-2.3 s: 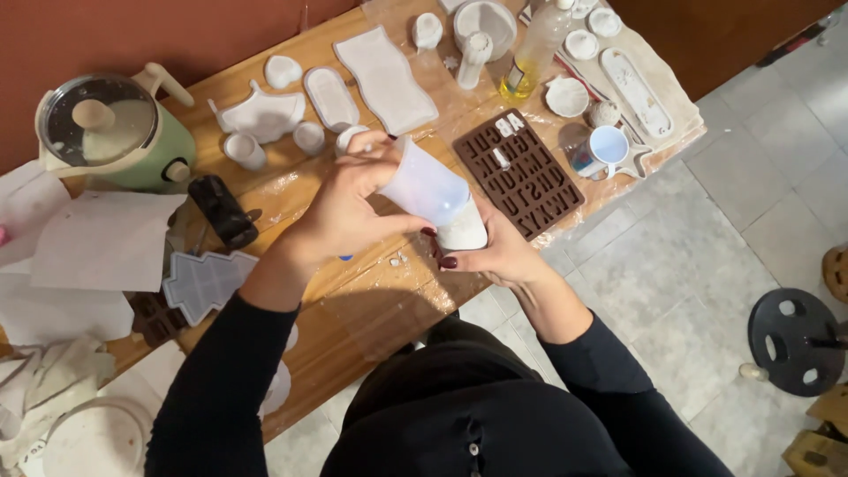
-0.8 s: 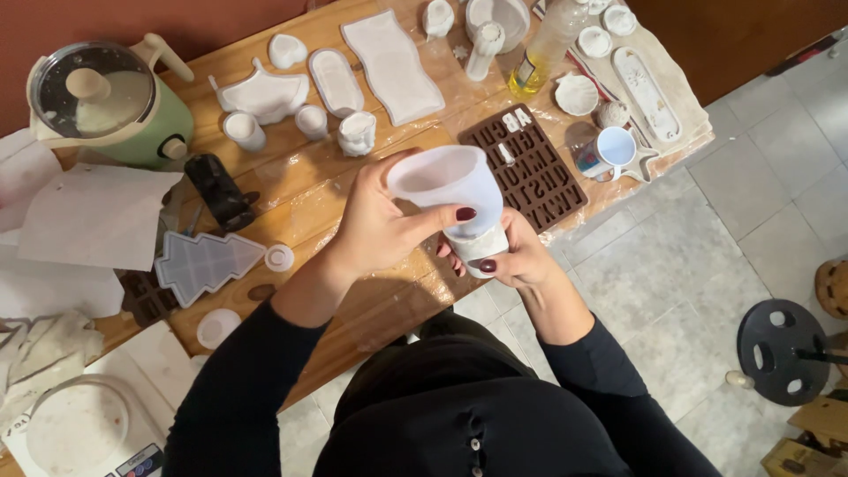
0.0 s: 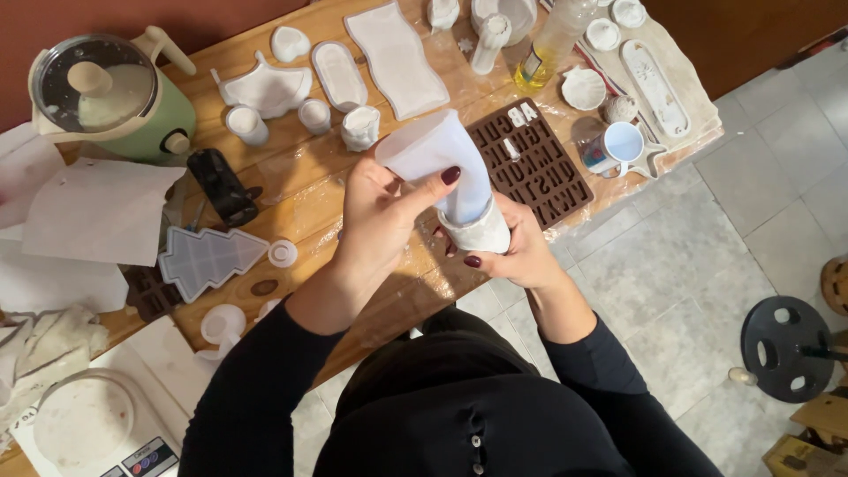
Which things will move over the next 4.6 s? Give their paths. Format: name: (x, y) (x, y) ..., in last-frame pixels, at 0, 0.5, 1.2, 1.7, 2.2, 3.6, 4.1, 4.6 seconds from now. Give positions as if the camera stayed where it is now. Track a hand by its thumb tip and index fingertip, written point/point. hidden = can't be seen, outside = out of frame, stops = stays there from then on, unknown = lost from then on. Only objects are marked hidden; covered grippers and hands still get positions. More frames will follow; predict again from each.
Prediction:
tall translucent silicone mold: (440, 162) (376, 145) (335, 219) (301, 260) (347, 310) (394, 218) (402, 229) (401, 220)
small white plaster vase: (480, 228) (494, 211) (509, 209) (533, 146) (427, 131) stops
left hand: (452, 178)/(451, 154) (405, 157)/(375, 122) (341, 221)/(341, 191) (307, 257)/(294, 231) (350, 293)/(340, 276) (397, 215)/(391, 206) (364, 194)/(377, 213) (354, 186)/(369, 196)
right hand: (469, 264)/(453, 212) (485, 243)/(480, 197) (485, 247)/(500, 166) (505, 163)/(521, 129) (411, 134)/(424, 108) (410, 231)/(410, 203) (406, 234)/(410, 207) (408, 209)/(400, 203)

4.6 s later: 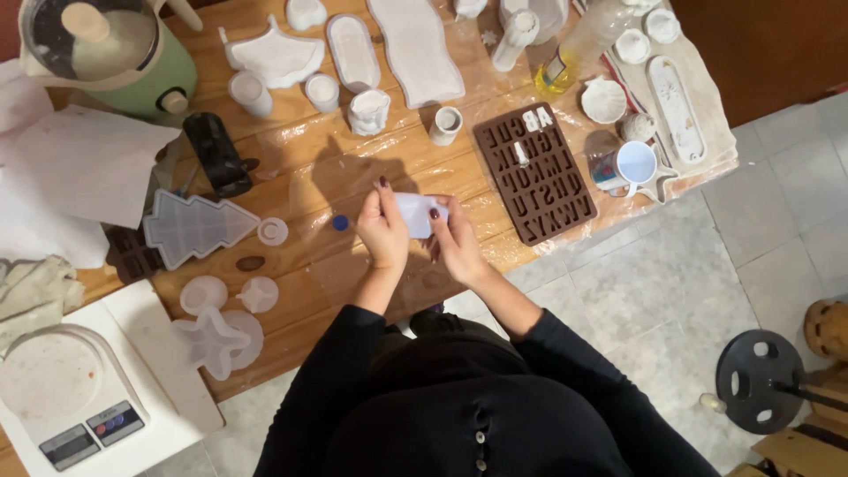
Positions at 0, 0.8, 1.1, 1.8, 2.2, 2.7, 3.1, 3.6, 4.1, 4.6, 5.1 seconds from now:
tall translucent silicone mold: (419, 215) (435, 197) (301, 233) (254, 264) stops
short round silicone mold with plaster cast: (322, 91) (322, 91) (322, 91) (322, 91) (322, 91) (400, 174) (459, 227) (467, 248) (475, 252) (476, 239) (460, 236)
left hand: (384, 183)/(396, 193) (320, 196)/(329, 195) (340, 309)/(344, 297) (327, 239)/(328, 237) (355, 106)/(338, 61) (412, 193)/(390, 147) (441, 234)/(449, 192) (434, 231)/(477, 234) (487, 281)/(449, 215) (478, 262)/(457, 215) (431, 247)/(427, 250)
right hand: (435, 211)/(427, 203) (450, 204)/(449, 190) (318, 247)/(309, 221) (374, 258)/(367, 239) (481, 275)/(483, 261) (478, 249)/(473, 231) (504, 231)/(496, 219) (510, 277)/(504, 263) (528, 268)/(521, 259) (495, 246)/(499, 245) (474, 233)/(479, 230)

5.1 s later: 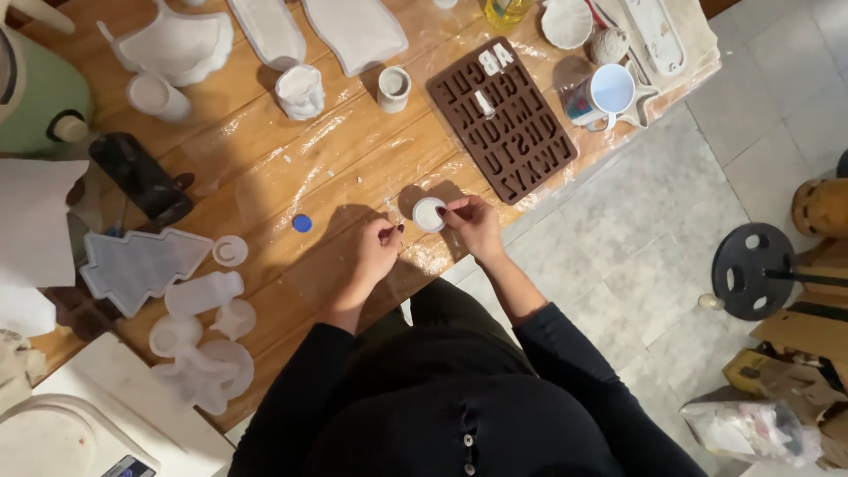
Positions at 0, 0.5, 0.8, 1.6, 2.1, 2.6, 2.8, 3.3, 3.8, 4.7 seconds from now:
left hand: (400, 230)/(397, 234) (420, 232)/(419, 236) (422, 229)/(420, 233) (417, 227)/(417, 231) (428, 223)/(421, 199) (416, 232)/(398, 241) (420, 247)/(402, 258) (411, 244)/(409, 252) (401, 231)/(406, 241) (411, 223)/(422, 196)
right hand: (443, 210)/(448, 206) (442, 217)/(446, 216) (446, 218)/(446, 217) (456, 214)/(456, 214) (458, 211)/(457, 211) (452, 229)/(455, 217) (454, 239)/(456, 233) (468, 238)/(467, 235) (469, 232)/(469, 228) (461, 199)/(442, 196)

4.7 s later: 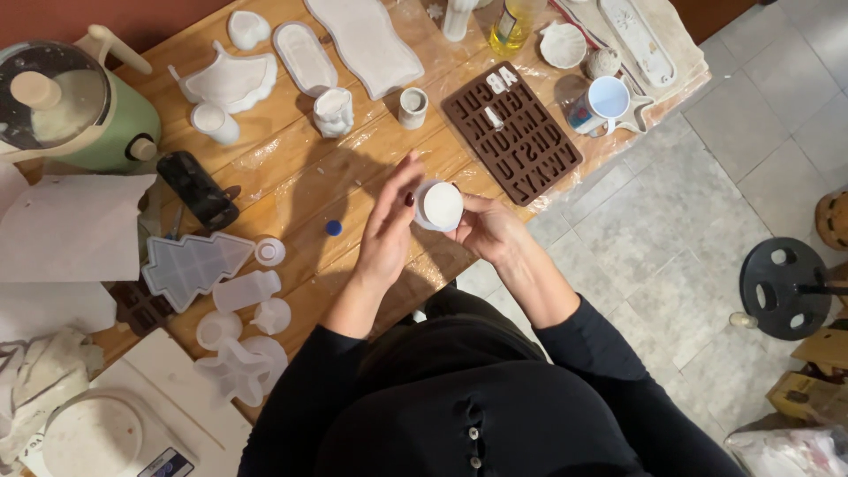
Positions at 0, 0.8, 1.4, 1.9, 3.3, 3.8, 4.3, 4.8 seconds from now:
short round silicone mold with plaster cast: (439, 207) (429, 203) (432, 203) (425, 196) (415, 199) (414, 196) (403, 189) (413, 219)
left hand: (411, 197)/(419, 173) (448, 222)/(415, 177) (445, 225)/(415, 171) (437, 217)/(401, 173) (425, 219)/(396, 175) (423, 214)/(396, 179) (415, 202)/(381, 175) (385, 237)/(385, 185)
right hand: (459, 189)/(442, 189) (456, 202)/(455, 194) (449, 208)/(453, 196) (451, 207)/(450, 197) (435, 211)/(439, 190) (442, 189)/(444, 183) (430, 179)/(432, 177) (444, 237)/(449, 210)

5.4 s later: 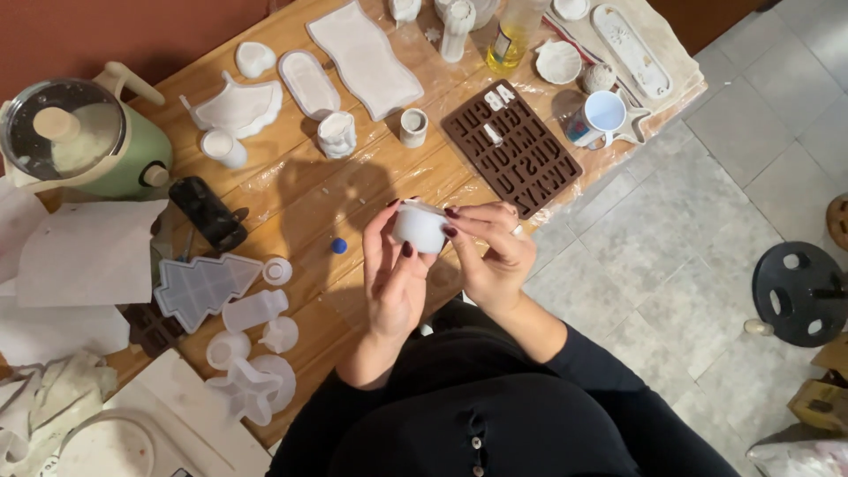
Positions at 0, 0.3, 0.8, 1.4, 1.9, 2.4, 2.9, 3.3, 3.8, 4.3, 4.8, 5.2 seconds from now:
short round silicone mold with plaster cast: (420, 227) (416, 222) (421, 218) (420, 198) (424, 208) (414, 239) (377, 203) (379, 203) (368, 193) (375, 188) (399, 194) (403, 188)
left hand: (411, 249)/(395, 205) (400, 240)/(389, 200) (403, 220)/(413, 193) (395, 206)/(419, 184) (414, 217)/(394, 168) (404, 248)/(388, 175) (345, 204)/(362, 174) (354, 201)/(362, 175) (340, 187)/(365, 173) (368, 197)/(353, 164) (394, 213)/(368, 167) (386, 212)/(375, 177)
right hand: (446, 229)/(451, 222) (443, 235)/(442, 226) (431, 248)/(423, 230) (425, 231)/(432, 223) (459, 207)/(439, 157) (419, 209)/(420, 208) (427, 174)/(425, 170) (399, 213)/(397, 203) (389, 208)/(385, 202) (399, 215)/(403, 207) (431, 191)/(407, 186) (429, 192)/(422, 161)

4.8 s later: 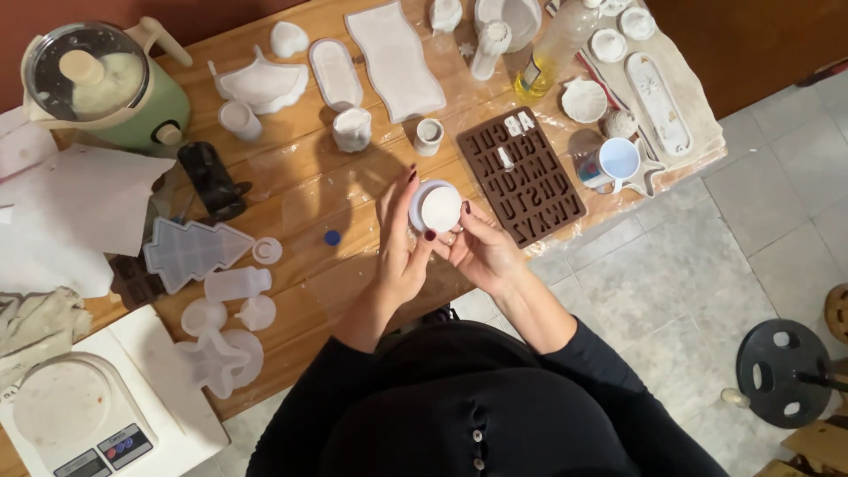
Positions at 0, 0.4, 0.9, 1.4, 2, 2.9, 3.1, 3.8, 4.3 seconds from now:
left hand: (430, 227)/(414, 179) (419, 222)/(414, 186) (421, 211)/(416, 198) (409, 210)/(409, 207) (401, 206)/(403, 200) (403, 187)/(403, 186) (410, 188)/(412, 184) (406, 189)/(408, 186) (429, 225)/(423, 185)
right hand: (466, 209)/(444, 200) (465, 210)/(463, 178) (459, 207)/(460, 194) (469, 202)/(467, 199) (466, 195)/(459, 196) (445, 187)/(426, 179) (445, 185)/(425, 180) (438, 209)/(433, 193) (462, 187)/(427, 191)

